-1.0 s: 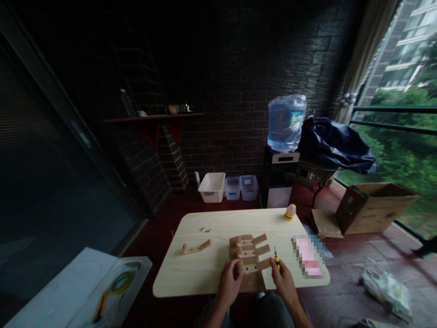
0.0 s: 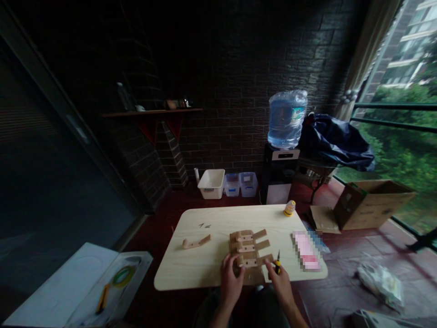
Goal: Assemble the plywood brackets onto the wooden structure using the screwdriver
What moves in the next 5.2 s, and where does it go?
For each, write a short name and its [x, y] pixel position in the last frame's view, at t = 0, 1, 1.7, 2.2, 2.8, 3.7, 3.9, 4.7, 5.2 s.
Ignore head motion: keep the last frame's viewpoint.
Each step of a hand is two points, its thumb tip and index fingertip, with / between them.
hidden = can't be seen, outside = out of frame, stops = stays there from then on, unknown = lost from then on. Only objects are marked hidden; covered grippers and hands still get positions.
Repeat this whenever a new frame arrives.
yellow and black screwdriver: [278, 263] [270, 249] [267, 256] [268, 257] [268, 262] [266, 256] [266, 255] [266, 256] [273, 260]
curved plywood hook bracket: [254, 262] [253, 250] [254, 260] [256, 262] [255, 266] [255, 262] stops
left hand: [241, 266]/[238, 258] [240, 251]/[240, 246] [240, 260]/[240, 252] [241, 259]/[241, 254] [241, 259]/[241, 254] [240, 258]/[240, 252] [240, 258]/[240, 250] [240, 258]/[239, 250] [242, 261]/[237, 249]
right hand: [269, 262]/[267, 267] [264, 251]/[263, 256] [263, 255]/[262, 259] [263, 255]/[263, 260] [262, 259]/[262, 263] [261, 253]/[261, 260] [261, 253]/[261, 261] [261, 255]/[261, 265] [268, 259]/[270, 261]

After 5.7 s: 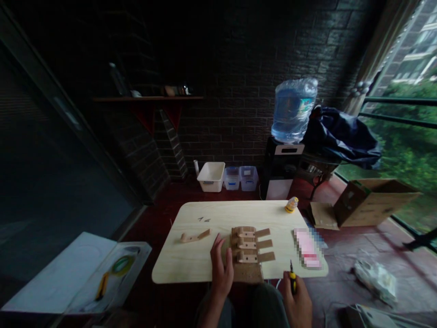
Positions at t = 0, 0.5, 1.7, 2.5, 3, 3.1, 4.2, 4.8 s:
yellow and black screwdriver: [292, 276] [296, 257] [277, 240] [278, 246] stops
small dark screw: [201, 218] [201, 218] [201, 216] [227, 210] [254, 247] [257, 250] [258, 262] [249, 257]
left hand: [227, 254]/[223, 242] [213, 189]/[213, 186] [200, 215]/[202, 216] [224, 208]/[225, 209] [254, 253]/[255, 250] [255, 258]/[256, 256] [242, 270]/[236, 257] [241, 262]/[238, 256]
right hand: [285, 277]/[285, 279] [291, 265]/[288, 268] [272, 239]/[276, 243] [283, 241]/[284, 243] [268, 259]/[265, 247] [266, 264]/[263, 250] [260, 266]/[259, 263] [250, 260]/[249, 261]

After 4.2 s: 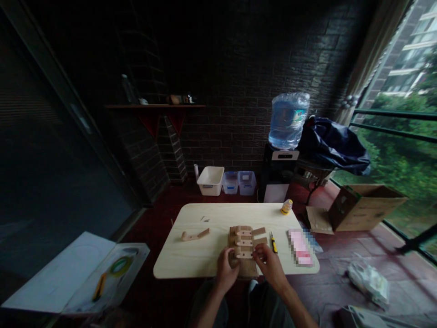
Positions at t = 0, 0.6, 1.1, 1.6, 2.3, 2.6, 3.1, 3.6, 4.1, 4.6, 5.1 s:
small dark screw: [253, 254] [244, 250] hidden hidden hidden hidden hidden hidden hidden hidden hidden
right hand: [254, 254]/[255, 253] [247, 252]/[246, 253] [245, 253]/[242, 257] [244, 255]/[240, 258] [245, 255]/[242, 259] stops

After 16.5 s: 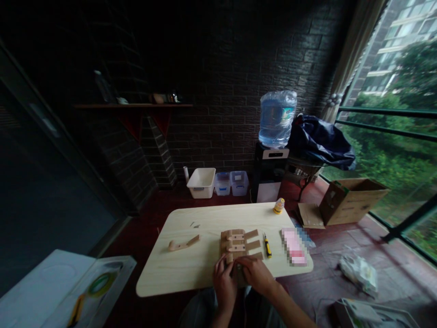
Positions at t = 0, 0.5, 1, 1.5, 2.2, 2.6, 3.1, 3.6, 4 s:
yellow and black screwdriver: [267, 246] [267, 246] [270, 238] [273, 230] [266, 261] [257, 256] [237, 262] stops
curved plywood hook bracket: [238, 255] [243, 261] [243, 261] [244, 261] [244, 264] [242, 264] [235, 263] stops
right hand: [247, 269]/[234, 262] [273, 245]/[274, 241] unknown

